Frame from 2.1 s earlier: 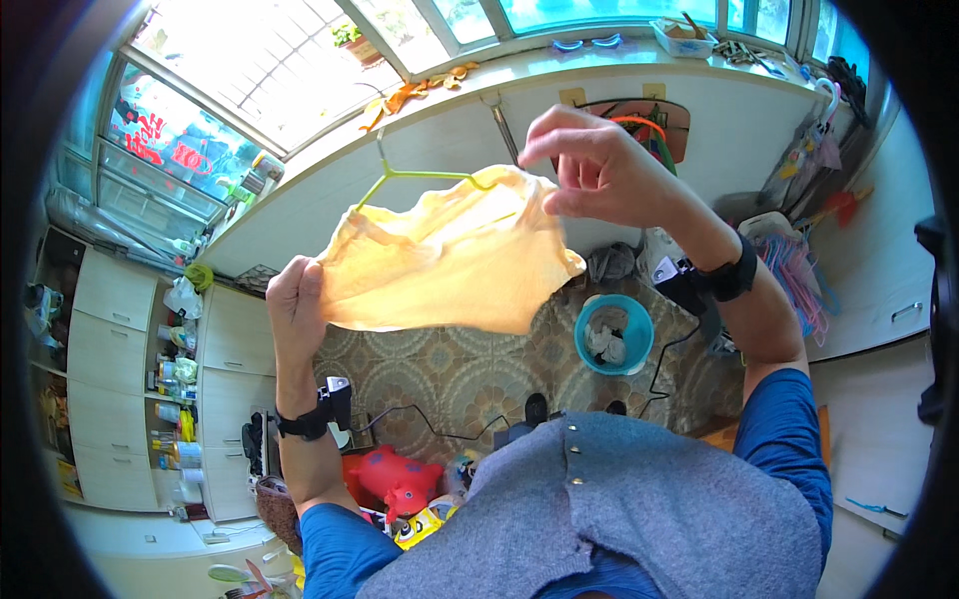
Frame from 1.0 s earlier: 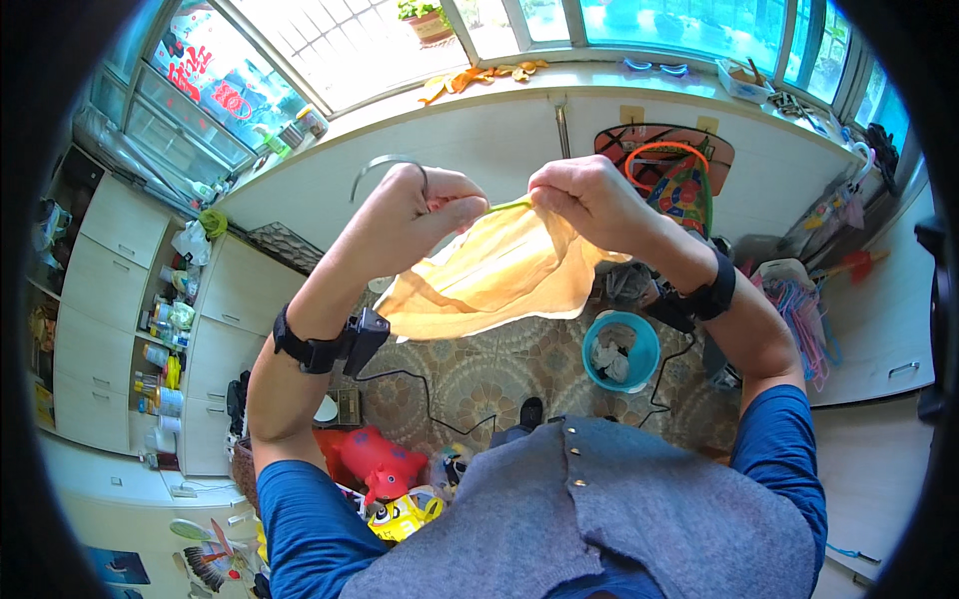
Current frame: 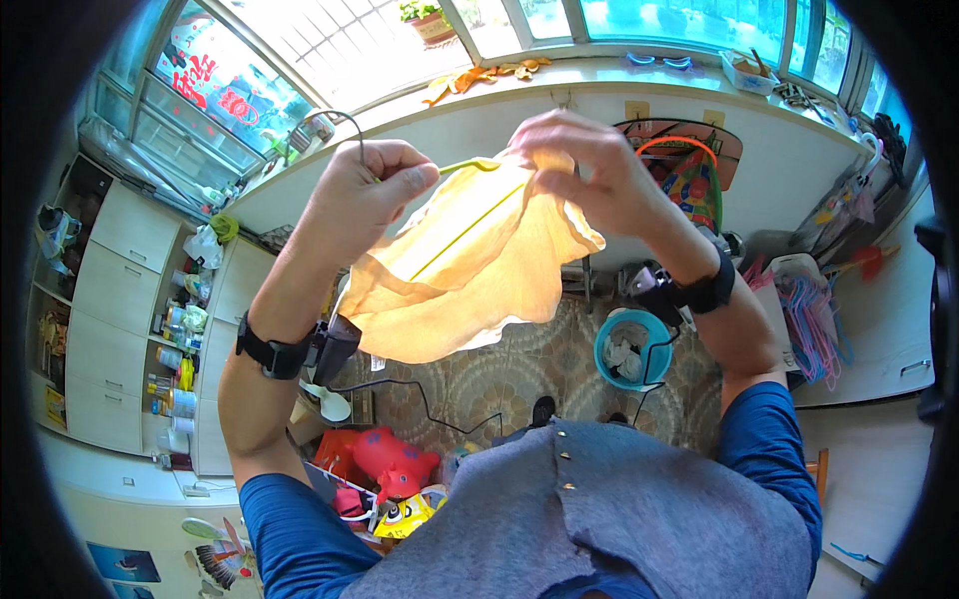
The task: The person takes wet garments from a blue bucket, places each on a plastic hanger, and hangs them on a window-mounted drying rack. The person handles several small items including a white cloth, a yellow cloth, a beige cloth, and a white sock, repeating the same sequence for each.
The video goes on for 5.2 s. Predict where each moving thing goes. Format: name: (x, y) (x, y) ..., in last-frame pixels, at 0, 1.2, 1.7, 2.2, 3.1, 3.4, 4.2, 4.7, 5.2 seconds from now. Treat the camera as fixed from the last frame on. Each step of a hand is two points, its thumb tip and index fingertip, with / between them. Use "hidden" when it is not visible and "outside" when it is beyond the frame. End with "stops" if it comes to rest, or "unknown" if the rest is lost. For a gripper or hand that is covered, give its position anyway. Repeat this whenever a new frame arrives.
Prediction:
yellow underwear: (468, 267) (389, 220) (378, 164) (360, 111) (257, 119) (236, 104) outside outside outside
yellow-green hanger: (435, 174) (313, 173) (351, 155) (346, 90) (259, 62) (259, 28) outside outside hidden
forked metal clothes pole: (586, 277) (586, 277) (586, 277) (407, 112) (259, 109) (285, 110) (333, 17) (260, 13) outside
left hand: (432, 173)/(434, 186) (305, 172)/(315, 173) (344, 156)/(353, 157) (340, 76)/(357, 83) (321, 199)/(332, 183) (386, 170)/(384, 173) (333, 18)/(340, 28) (300, 130)/(307, 123) (273, 153)/(277, 149)
right hand: (542, 179)/(535, 165) (549, 233)/(534, 239) (573, 135)/(589, 129) (404, 128)/(406, 101) (294, 92)/(298, 77) (276, 78)/(292, 47) (396, 107)/(401, 87) (311, 21)/(320, 11) (271, 8)/(278, 6)

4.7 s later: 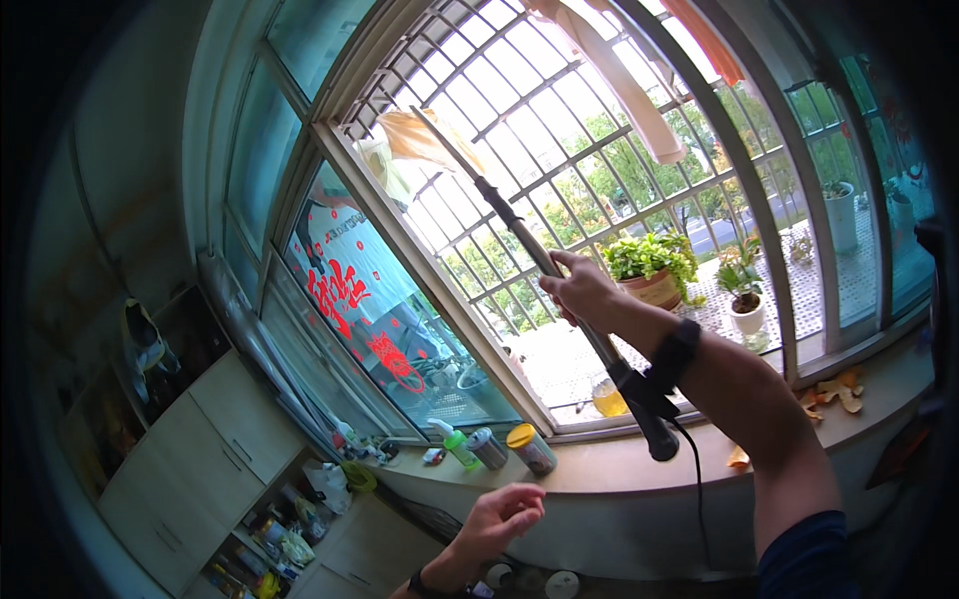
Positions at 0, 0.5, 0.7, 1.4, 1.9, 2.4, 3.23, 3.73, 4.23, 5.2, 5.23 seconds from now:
yellow underwear: (424, 141) (391, 150) (388, 156) (379, 162) (384, 169) (384, 164) hidden hidden hidden hidden hidden
forked metal clothes pole: (532, 252) (459, 215) (448, 214) (446, 212) (463, 215) (463, 220) (630, 381) (826, 564) (858, 526) outside outside
left hand: (537, 512)/(544, 491) (472, 520)/(474, 505) (462, 523)/(465, 507) (466, 509)/(470, 492) (496, 498)/(502, 478) (495, 493)/(499, 475) (611, 353)/(630, 359) outside/(809, 581) outside outside outside
right hand: (541, 279)/(547, 258) (448, 226)/(457, 225) (433, 215)/(442, 219) (428, 214)/(436, 214) (450, 222)/(459, 222) (449, 220)/(459, 224) outside/(721, 585) (833, 527)/(849, 520) (862, 473)/(873, 470) unknown

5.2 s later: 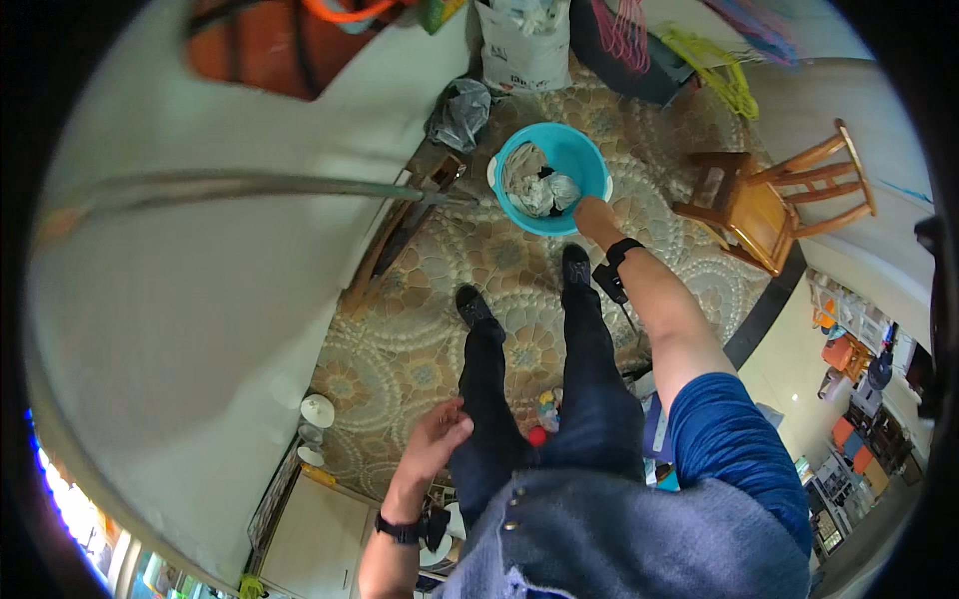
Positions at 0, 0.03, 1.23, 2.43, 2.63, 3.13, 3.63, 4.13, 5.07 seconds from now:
beige underwear: (523, 174) (523, 174) (603, 179) (883, 406) (820, 485) outside (651, 552) (693, 581) (820, 210)
left hand: (466, 431)/(460, 407) (474, 421)/(468, 400) (578, 276)/(557, 248) unknown
right hand: (579, 213)/(587, 223) (577, 212)/(584, 220) (596, 209)/(586, 195) unknown

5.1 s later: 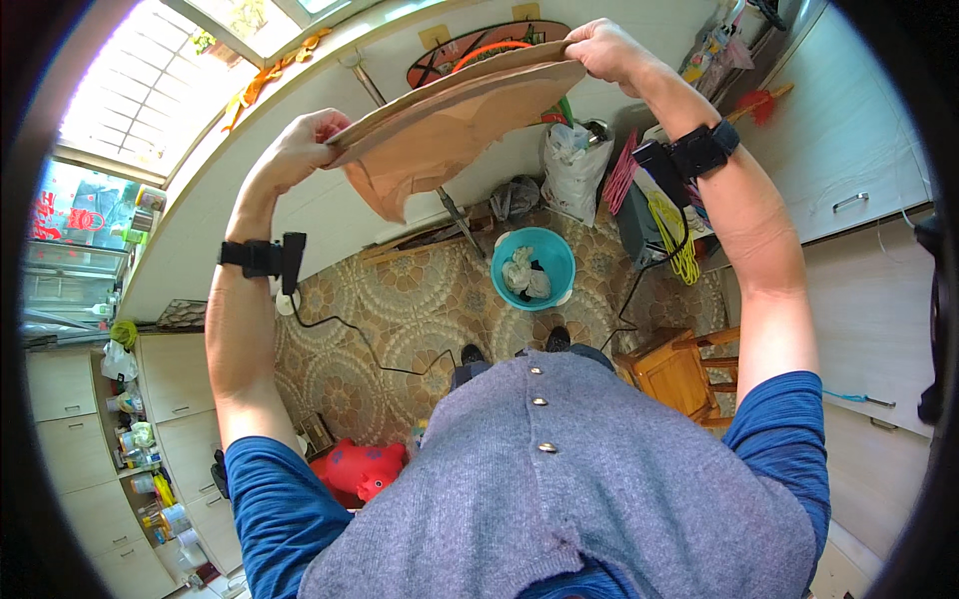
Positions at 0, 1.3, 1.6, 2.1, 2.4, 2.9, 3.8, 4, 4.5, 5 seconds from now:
beige underwear: (450, 127) (518, 188) (524, 255) (500, 323) (494, 318) (494, 315) (502, 193) (490, 177) (399, 209) (379, 211)
pink hanger: hidden hidden hidden hidden hidden (631, 174) (538, 151) (500, 126) (421, 131) (353, 176)
left hand: (340, 149)/(354, 134) (418, 149)/(426, 150) (479, 231)/(472, 233) (460, 312)/(457, 317) (462, 320)/(456, 328) (460, 313)/(454, 320) (481, 175)/(477, 181) (462, 141)/(469, 138) (372, 147)/(386, 145) (306, 198)/(294, 220)
right hand: (567, 54)/(560, 55) (605, 148)/(602, 146) (580, 234)/(579, 239) (648, 230)/(645, 236) (629, 177)/(632, 175) (645, 177)/(646, 182) (517, 160)/(517, 155) (541, 178)/(550, 166) (458, 207)/(458, 203) (468, 144)/(453, 126)

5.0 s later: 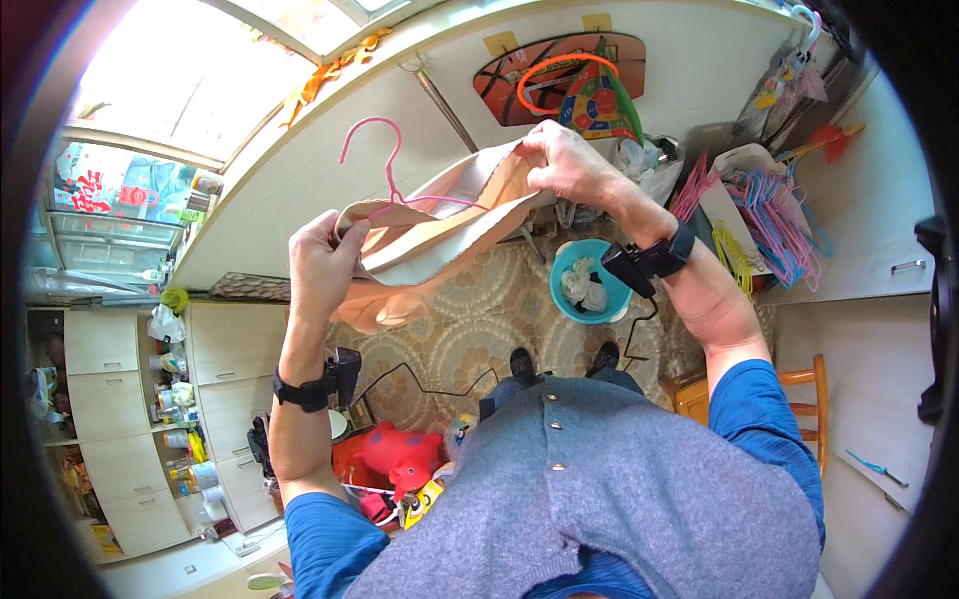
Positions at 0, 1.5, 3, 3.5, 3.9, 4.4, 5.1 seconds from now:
beige underwear: (437, 240) (389, 196) (439, 167) (476, 181) (520, 189) (548, 161) (531, 201)
pink hanger: (412, 202) (334, 135) (376, 124) (391, 185) (442, 199) (467, 168) (442, 186)
wooden clothespin: hidden hidden hidden hidden outside (648, 7) (567, 135)
left hand: (363, 222)/(351, 243) (244, 206)/(277, 207) (365, 143)/(367, 147) (400, 187)/(395, 184) (449, 206)/(444, 202) (478, 171)/(478, 165) (457, 194)/(464, 185)
right hand: (533, 175)/(519, 152) (438, 97)/(445, 93) (509, 75)/(509, 65) (702, 4)/(696, 4) outside outside (573, 131)/(579, 112)

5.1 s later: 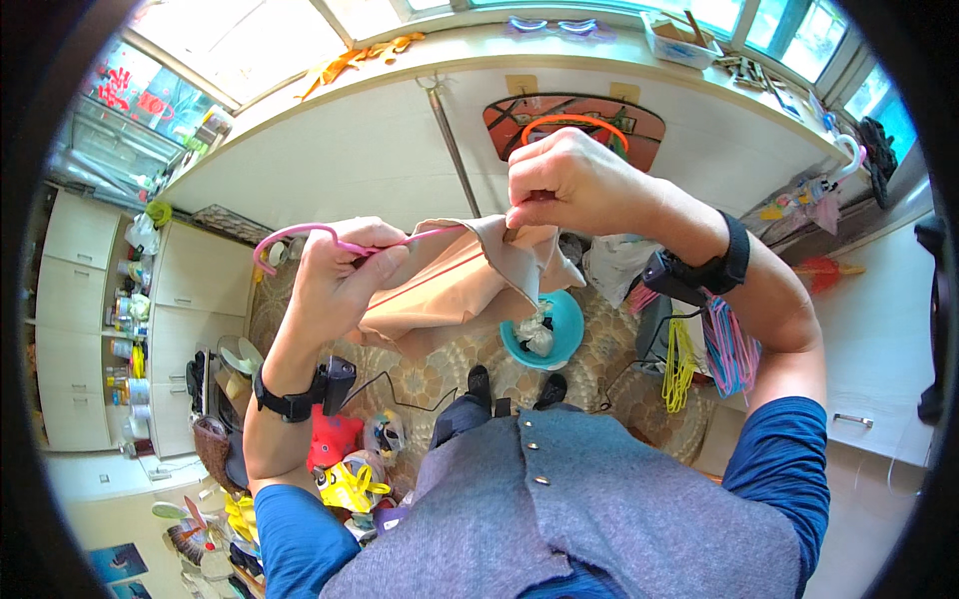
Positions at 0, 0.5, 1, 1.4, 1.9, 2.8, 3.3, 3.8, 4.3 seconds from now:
forked metal clothes pole: (457, 165) (457, 165) (401, 176) (251, 185) (243, 167) (248, 95) (228, 37) (187, 26) (172, 4)
beige underwear: (457, 282) (341, 275) (223, 224) (193, 198) (198, 185) (156, 53) hidden hidden hidden
pink hanger: (382, 247) (280, 258) (201, 196) (179, 153) (179, 136) hidden hidden hidden hidden
wooden clothespin: (512, 228) (348, 193) (236, 158) (209, 118) (218, 98) hidden hidden hidden hidden
left hand: (394, 257)/(402, 251) (293, 258)/(291, 257) (207, 194)/(205, 206) (174, 133)/(181, 160) (151, 135)/(178, 136) (218, 62)/(220, 71) (225, 83)/(229, 80) (192, 186)/(196, 179) (183, 195)/(186, 191)
right hand: (518, 226)/(535, 207) (445, 136)/(466, 122) (378, 148)/(381, 140) (215, 178)/(219, 157) (206, 155)/(209, 136) (328, 246)/(336, 215) (265, 128)/(274, 102) (189, 37)/(194, 35) (169, 6)/(174, 11)

